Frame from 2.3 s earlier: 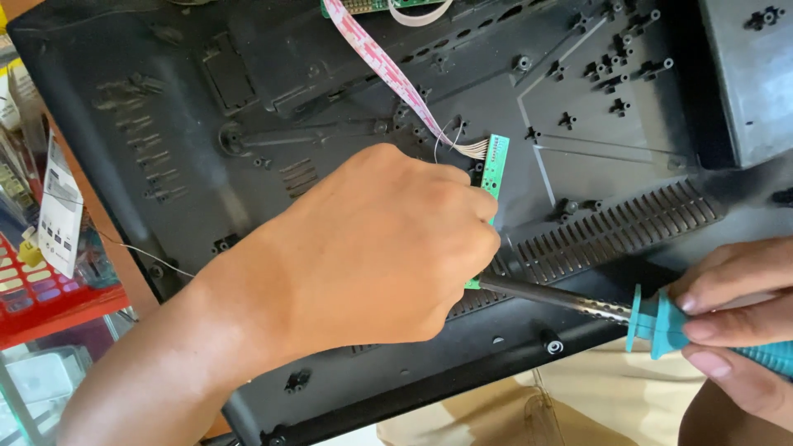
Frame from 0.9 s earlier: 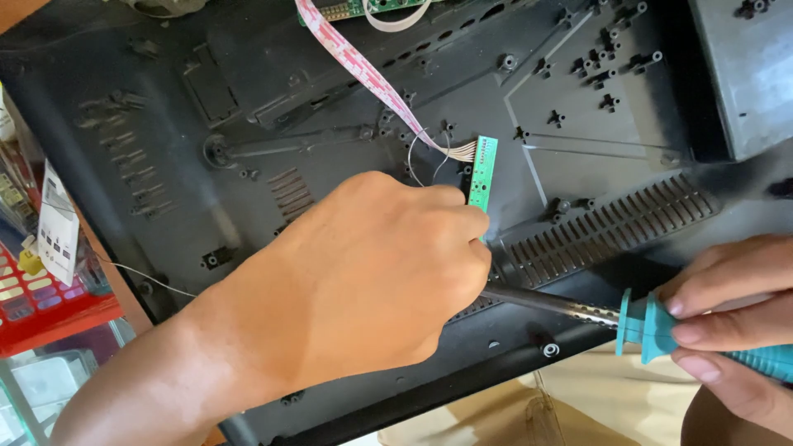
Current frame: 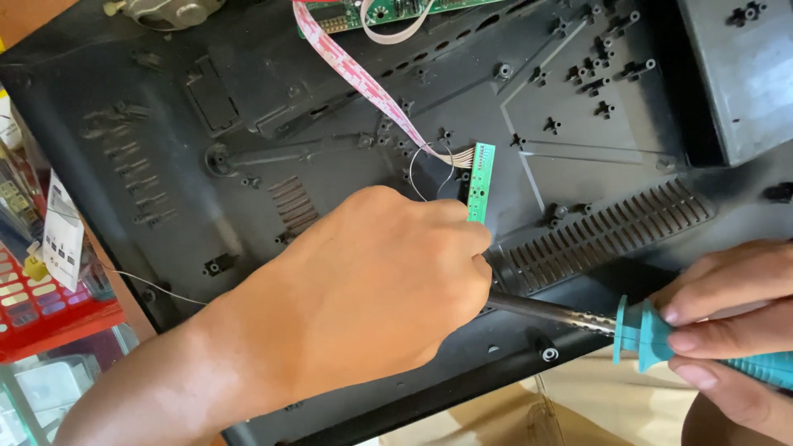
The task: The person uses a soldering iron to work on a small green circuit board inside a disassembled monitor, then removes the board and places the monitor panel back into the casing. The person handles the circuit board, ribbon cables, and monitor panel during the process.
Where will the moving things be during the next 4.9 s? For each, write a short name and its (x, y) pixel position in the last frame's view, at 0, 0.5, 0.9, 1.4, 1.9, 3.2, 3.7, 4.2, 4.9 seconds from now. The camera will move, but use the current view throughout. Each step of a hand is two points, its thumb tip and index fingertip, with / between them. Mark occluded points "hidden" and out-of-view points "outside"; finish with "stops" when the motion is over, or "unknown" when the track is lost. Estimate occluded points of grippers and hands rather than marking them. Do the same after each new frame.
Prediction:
teal soldering iron: (644, 333) (641, 331) (693, 289) outside outside outside outside outside (733, 62)
narrow button circuit board with ribbon cable: (477, 208) (476, 212) (482, 215) (482, 215) (482, 215) (395, 247) (376, 253) (583, 181) (493, 125)
thin solder wire: (161, 289) (164, 292) (133, 278) hidden hidden hidden hidden (52, 239) (100, 239)
left hand: (423, 283)/(405, 322) (420, 287)/(403, 325) (466, 251)/(421, 264) outside/(427, 10) outside (386, 197)/(378, 231) (380, 177)/(371, 208) (432, 104)/(425, 131) (410, 80)/(402, 105)
right hand: (683, 362)/(671, 336) (677, 358)/(666, 331) (751, 301)/(742, 283) outside outside outside outside outside outside/(787, 48)

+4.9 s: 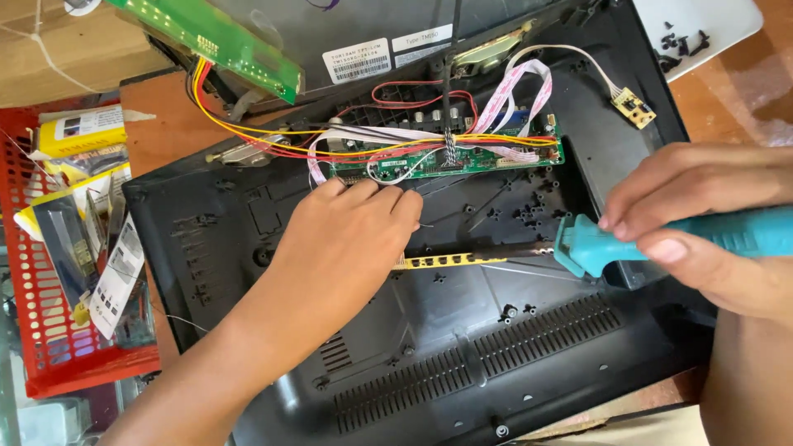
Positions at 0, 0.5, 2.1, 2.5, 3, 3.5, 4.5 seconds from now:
teal soldering iron: (582, 247) (580, 244) (763, 136) outside outside outside outside
narrow button circuit board with ribbon cable: (449, 260) (442, 259) (241, 287) stops
thin solder wire: (186, 322) (171, 316) (345, 271) (307, 280) (214, 308) stops
green main circuit board with connectors: (449, 157) (449, 157) (450, 160) (448, 160) (465, 159) (467, 185) (468, 189)
left hand: (400, 216)/(393, 233) (391, 240)/(389, 253) (553, 126)/(549, 133) (513, 133)/(503, 138) (484, 157)/(479, 160) (460, 150)/(458, 159) (485, 141)/(479, 143)
right hand: (648, 242)/(615, 240) (639, 234)/(612, 237) outside outside outside outside outside

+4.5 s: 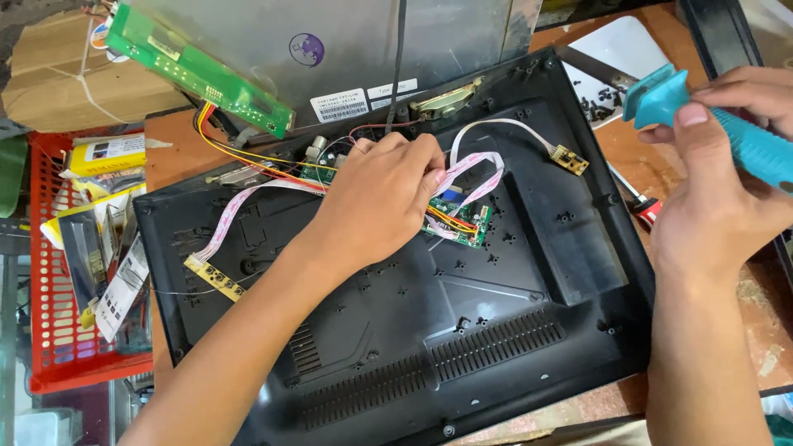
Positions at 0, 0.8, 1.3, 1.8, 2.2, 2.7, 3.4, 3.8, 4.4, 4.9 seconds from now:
teal soldering iron: (659, 98) (674, 89) (668, 99) (661, 123) (504, 275) (484, 284) (465, 306) (466, 305) (459, 300) (413, 302)
thin solder wire: (183, 294) (204, 206) (214, 163) (151, 169) (111, 203) (180, 282) (196, 354) (197, 354) (203, 341) (233, 328)
green main circuit board with connectors: (424, 213) (390, 206) stops
long green inverter board in plastic sleeve: (201, 73) (201, 73) (213, 75) (191, 86) (196, 113) stops
left hand: (435, 173)/(432, 174) (227, 41)/(243, 58) (131, 29)/(143, 20) (123, 31)/outside (45, 31)/(77, 27) (131, 176)/(144, 175) (158, 253)/(168, 251) (155, 256)/(169, 249) (170, 250)/(175, 248) (204, 241)/(214, 233)
right hand: (693, 102)/(698, 99) (716, 91)/(706, 95) (713, 104)/(687, 93) (711, 115)/(685, 93) (562, 227)/(552, 239) (541, 259)/(543, 259) (535, 262)/(529, 276) (535, 265)/(530, 276) (531, 264)/(519, 262) (475, 270)/(479, 294)

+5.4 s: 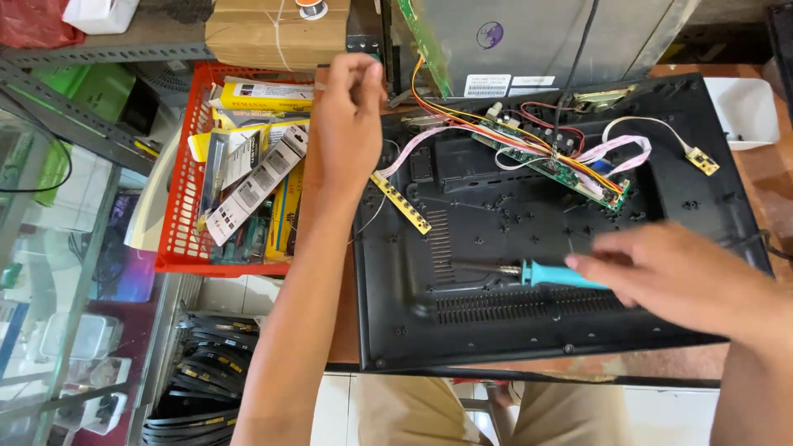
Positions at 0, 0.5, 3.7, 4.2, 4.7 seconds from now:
thin solder wire: (375, 213) (382, 199) hidden hidden hidden
green main circuit board with connectors: (554, 160) (554, 160) (553, 207) (543, 220) (540, 226)
long green inverter board in plastic sleeve: (424, 37) (418, 36) hidden (399, 190) (393, 194)
LCD monitor panel: (539, 40) (539, 40) hidden (581, 99) (585, 108)
left hand: (374, 70)/(379, 75) (377, 87)/(377, 86) (464, 187)/(484, 159) (483, 220)/(469, 221) (470, 230)/(466, 186)
right hand: (569, 259)/(606, 294) (413, 72)/(438, 33) unknown

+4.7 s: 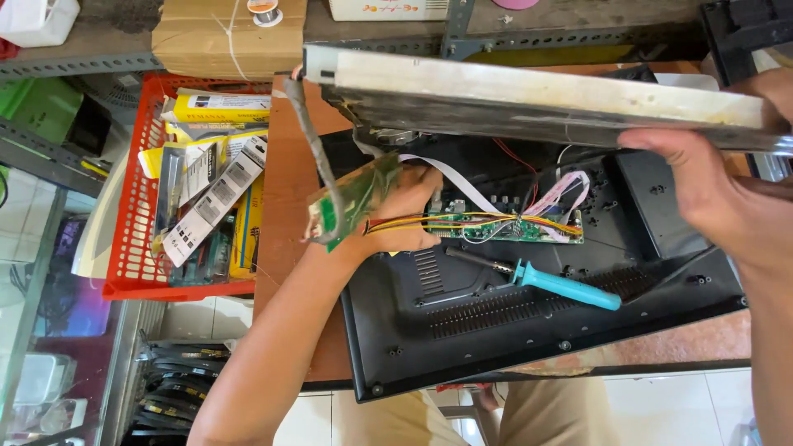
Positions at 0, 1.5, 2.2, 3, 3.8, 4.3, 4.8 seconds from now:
long green inverter board in plastic sleeve: (353, 201) (358, 241) (371, 213) (381, 216) (374, 213) stops
LCD monitor panel: (539, 105) (554, 234) (542, 233) (544, 233) (560, 224) (546, 223) (542, 222)
left hand: (439, 234)/(431, 190) (354, 204)/(327, 209) (371, 173)/(376, 177) (391, 180)/(397, 188) (384, 175)/(385, 185) (378, 171)/(389, 182) (377, 172)/(387, 183)
right hand: (676, 139)/(656, 130) (615, 310)/(595, 311) (601, 326)/(565, 296) (760, 278)/(739, 248) (703, 293)/(689, 245) (700, 286)/(706, 299) (719, 333)/(751, 321)

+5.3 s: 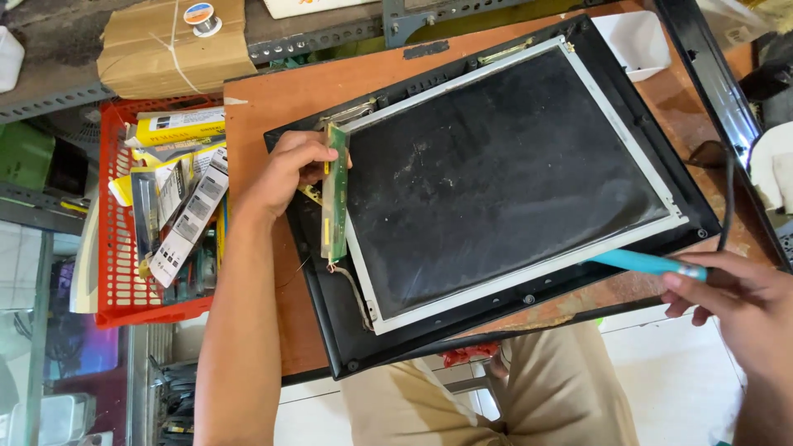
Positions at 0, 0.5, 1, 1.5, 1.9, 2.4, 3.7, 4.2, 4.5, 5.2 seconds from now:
teal soldering iron: (610, 258) (624, 260) (762, 230) (518, 186) (521, 208) stops
long green inverter board in plastic sleeve: (335, 192) (333, 195) (337, 195) (342, 188) (370, 189) (360, 180) (332, 193) (335, 193) stops
left hand: (334, 155)/(347, 166) (333, 158)/(340, 173) (336, 152)/(314, 164) (340, 153)/(348, 163) (381, 145)/(337, 179) (360, 144)/(355, 168) (333, 234)/(348, 182) (330, 234)/(352, 184) (326, 230)/(355, 178) (340, 250)/(346, 169)
right hand: (666, 279)/(666, 264) (718, 266)/(728, 267) (765, 227)/(757, 235) (592, 158)/(611, 160) (414, 239)/(427, 199) (364, 214)/(369, 173) (341, 272)/(342, 174) (335, 230)/(346, 171) (339, 223)/(336, 172) (341, 219)/(338, 172)

